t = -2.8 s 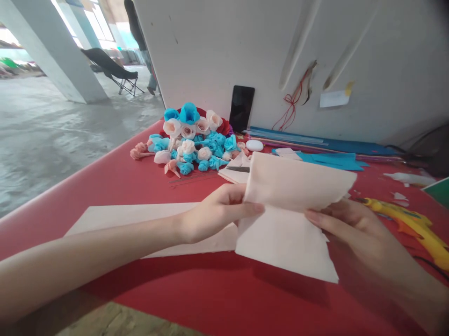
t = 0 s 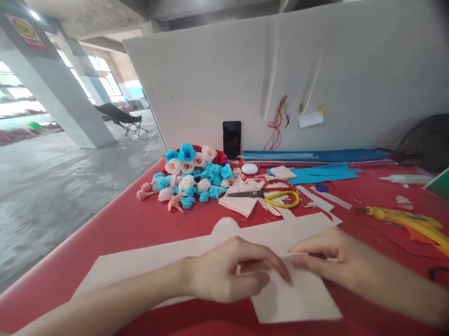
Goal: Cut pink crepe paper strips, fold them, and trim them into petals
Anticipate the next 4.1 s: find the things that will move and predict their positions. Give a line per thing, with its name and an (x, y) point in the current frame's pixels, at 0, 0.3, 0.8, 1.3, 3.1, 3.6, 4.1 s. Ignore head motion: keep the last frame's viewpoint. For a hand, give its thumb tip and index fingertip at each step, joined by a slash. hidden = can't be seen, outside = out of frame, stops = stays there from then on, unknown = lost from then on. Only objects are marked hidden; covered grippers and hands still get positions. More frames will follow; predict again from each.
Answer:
folded pink crepe paper piece: (295, 294) (302, 290) (302, 287) (281, 270) hidden hidden (256, 254)
left hand: (267, 282)/(288, 289) (255, 276)/(264, 310) (271, 286)/(285, 297) (261, 262)/(261, 246) unknown
right hand: (288, 265)/(301, 283) (293, 259)/(320, 279) (284, 256)/(318, 269) (282, 241)/(276, 260) unknown

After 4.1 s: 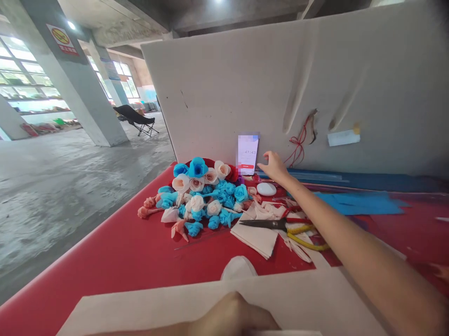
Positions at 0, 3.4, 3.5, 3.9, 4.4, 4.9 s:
folded pink crepe paper piece: (288, 332) outside outside outside (323, 330) outside
long pink crepe paper strip: (210, 301) (210, 301) (210, 301) (210, 301) outside outside
right hand: (256, 162)/(258, 157) outside outside outside (341, 319)/(323, 308) outside/(322, 331)

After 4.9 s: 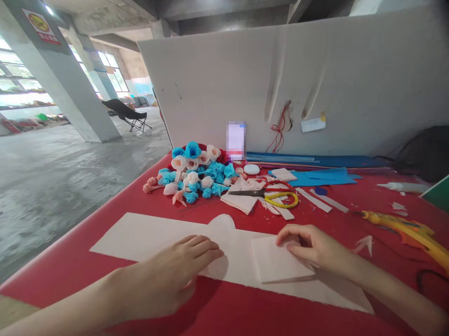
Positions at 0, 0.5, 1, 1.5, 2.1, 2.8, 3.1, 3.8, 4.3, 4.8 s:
folded pink crepe paper piece: (281, 259) (272, 252) (270, 259) (272, 263) (268, 254) (275, 228) (289, 249) (290, 255) (287, 251) (278, 246)
long pink crepe paper strip: (228, 259) (204, 243) stops
thin bent pink paper scrap: (365, 245) (365, 245) (352, 241) (315, 168) (300, 175) stops
left hand: (188, 277)/(227, 260) (260, 248)/(243, 249) (256, 249)/(244, 256) (259, 251)/(254, 256) (254, 232)/(250, 227) (265, 213)/(275, 237) (255, 223)/(284, 229) (252, 232)/(277, 277) (247, 241)/(276, 277) (253, 210)/(258, 227)
right hand: (289, 250)/(278, 248) (285, 236)/(279, 239) (353, 234)/(362, 236) (310, 168)/(311, 169) (262, 233)/(260, 241) (285, 222)/(281, 223) (299, 229)/(296, 234) (307, 231)/(310, 253) (297, 234)/(300, 251) (286, 224)/(276, 220)

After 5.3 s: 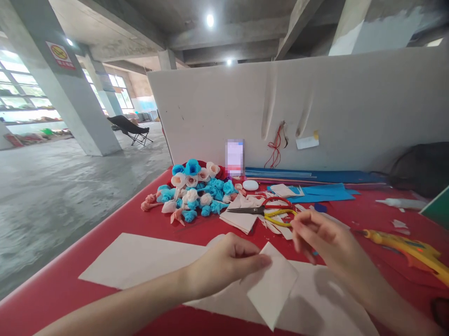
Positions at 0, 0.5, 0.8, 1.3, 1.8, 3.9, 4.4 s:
folded pink crepe paper piece: (272, 283) (283, 309) (279, 313) (294, 273) (292, 292) (267, 243) (270, 243)
left hand: (274, 259)/(240, 274) (282, 283)/(253, 299) (286, 287)/(275, 310) (287, 272)/(265, 298) (285, 293)/(294, 306) (268, 259)/(263, 216) (271, 260)/(262, 215)
right hand: (288, 223)/(289, 229) (272, 262)/(287, 286) (269, 270)/(284, 297) (284, 236)/(293, 250) (274, 245)/(283, 256) unknown

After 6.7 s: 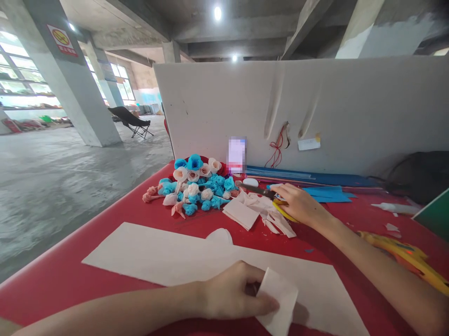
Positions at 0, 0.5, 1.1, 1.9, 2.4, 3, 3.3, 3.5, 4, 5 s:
folded pink crepe paper piece: (279, 301) (264, 207) (281, 243) (282, 256) (281, 267) (271, 268) (283, 258) (280, 255) (280, 255) (288, 258)
scissors with yellow and red handles: (272, 195) (311, 220) (324, 232) (330, 227) (318, 229) (303, 234) (318, 226) (317, 227) (319, 226) (322, 222)
left hand: (277, 310)/(284, 311) (272, 209)/(266, 221) (293, 249)/(292, 260) (294, 274)/(287, 293) (286, 244)/(269, 265) (275, 231)/(265, 251) (295, 267)/(282, 276) (295, 273)/(292, 280) (297, 295)/(297, 304) (297, 250)/(290, 262)
right hand: (270, 199)/(269, 193) (293, 232)/(286, 215) (298, 246)/(289, 241) (301, 235)/(295, 226) (295, 238)/(289, 234) (285, 245)/(284, 235) (295, 234)/(295, 229) (297, 236)/(296, 229) (295, 235)/(296, 231) (304, 233)/(296, 224)

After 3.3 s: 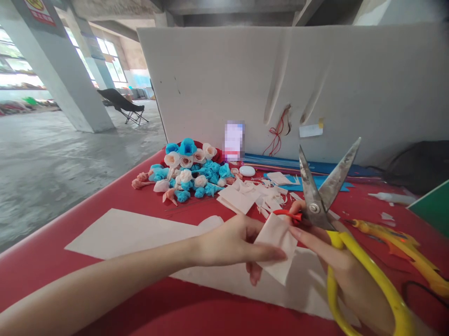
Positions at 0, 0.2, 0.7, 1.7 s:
left hand: (289, 256)/(274, 265) (288, 263)/(285, 269) (290, 285)/(289, 294) (293, 239)/(283, 251)
right hand: (292, 222)/(291, 218) (293, 225)/(292, 217) (291, 224)/(293, 219) (302, 222)/(293, 213)

